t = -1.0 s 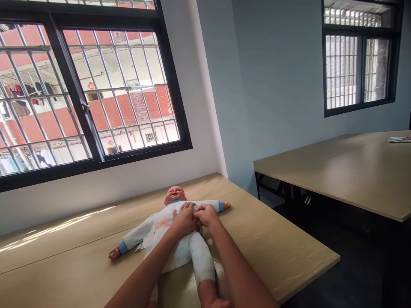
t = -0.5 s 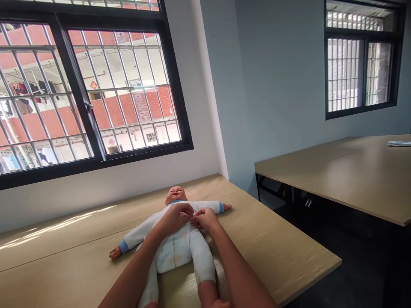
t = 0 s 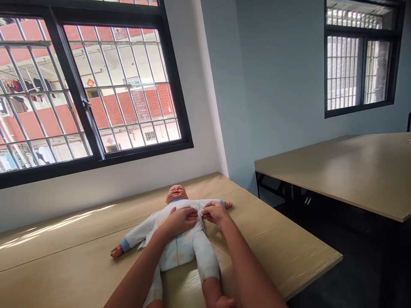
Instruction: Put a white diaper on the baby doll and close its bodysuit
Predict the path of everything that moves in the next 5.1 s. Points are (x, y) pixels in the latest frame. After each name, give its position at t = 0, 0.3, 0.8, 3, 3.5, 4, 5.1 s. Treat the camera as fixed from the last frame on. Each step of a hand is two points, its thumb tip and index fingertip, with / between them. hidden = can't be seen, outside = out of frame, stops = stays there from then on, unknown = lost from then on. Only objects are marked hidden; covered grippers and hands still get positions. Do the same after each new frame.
left hand: (195, 220)/(199, 218) (198, 225)/(197, 219) (193, 217)/(193, 207) (148, 232)/(139, 238) (158, 221)/(154, 227) (168, 222)/(162, 228) (170, 225)/(170, 224)
right hand: (202, 213)/(205, 209) (198, 216)/(201, 211) (193, 216)/(194, 214) (157, 239)/(161, 246) (171, 210)/(164, 214) (162, 217)/(168, 222) (176, 218)/(173, 214)

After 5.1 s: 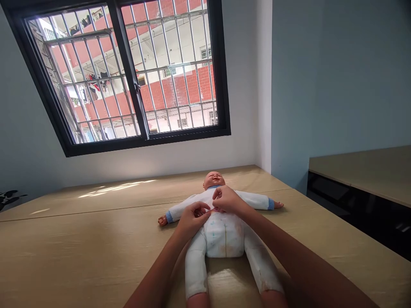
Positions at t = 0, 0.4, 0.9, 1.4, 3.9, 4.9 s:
left hand: (212, 212)/(211, 211) (212, 214)/(218, 214) (216, 218)/(221, 214) (203, 230)/(213, 212) (210, 211)/(212, 211) (214, 211)/(214, 215)
right hand: (218, 206)/(214, 201) (218, 199)/(218, 195) (231, 216)/(239, 216) (250, 229)/(240, 217) (231, 199)/(239, 215) (233, 205)/(242, 213)

